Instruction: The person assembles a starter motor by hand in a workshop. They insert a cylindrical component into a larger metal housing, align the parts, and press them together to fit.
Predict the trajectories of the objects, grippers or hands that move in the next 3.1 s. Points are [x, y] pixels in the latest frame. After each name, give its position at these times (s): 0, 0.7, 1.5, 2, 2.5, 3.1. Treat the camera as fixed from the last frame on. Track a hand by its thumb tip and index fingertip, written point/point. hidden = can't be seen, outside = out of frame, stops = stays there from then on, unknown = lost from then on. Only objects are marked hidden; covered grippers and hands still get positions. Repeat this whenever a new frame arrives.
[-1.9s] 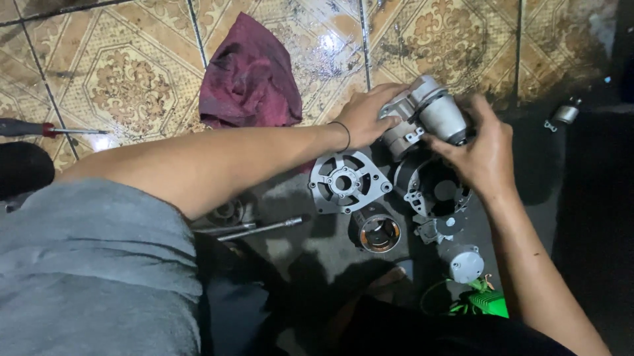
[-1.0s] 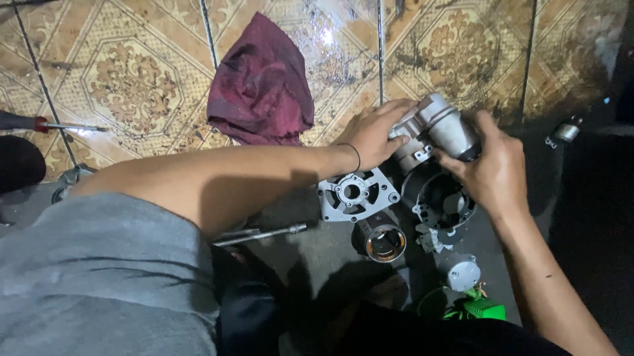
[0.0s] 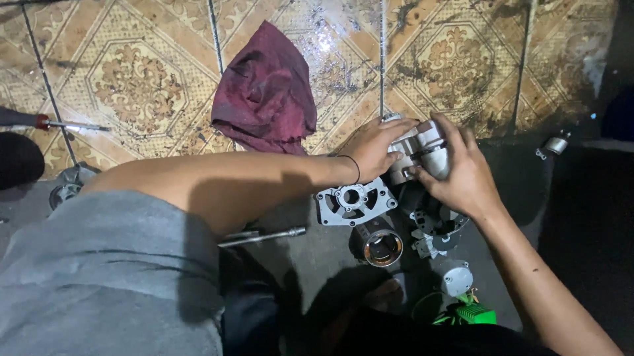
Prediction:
silver starter motor housing with pinion gear: [420, 151] [422, 149] [432, 165] [572, 256] outside outside
left hand: [402, 154]/[417, 122] [401, 153]/[418, 122] [421, 179]/[439, 135] [526, 328]/[575, 166] unknown
right hand: [412, 174]/[433, 111] [419, 172]/[428, 123] [430, 193]/[449, 141] [560, 313]/outside outside outside

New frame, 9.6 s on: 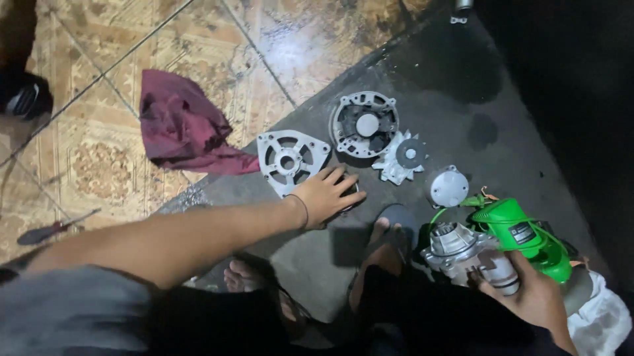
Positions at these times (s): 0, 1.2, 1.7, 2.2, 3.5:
silver starter motor housing with pinion gear: [471, 259] hidden hidden [439, 243] [446, 240]
small cylindrical metal solenoid plunger: [463, 5] [463, 5] [460, 12] [423, 34] [316, 188]
left hand: [328, 220]/[365, 195] [463, 57]/[459, 55] [449, 21]/outside [419, 18]/[443, 21] [330, 207]/[320, 195]

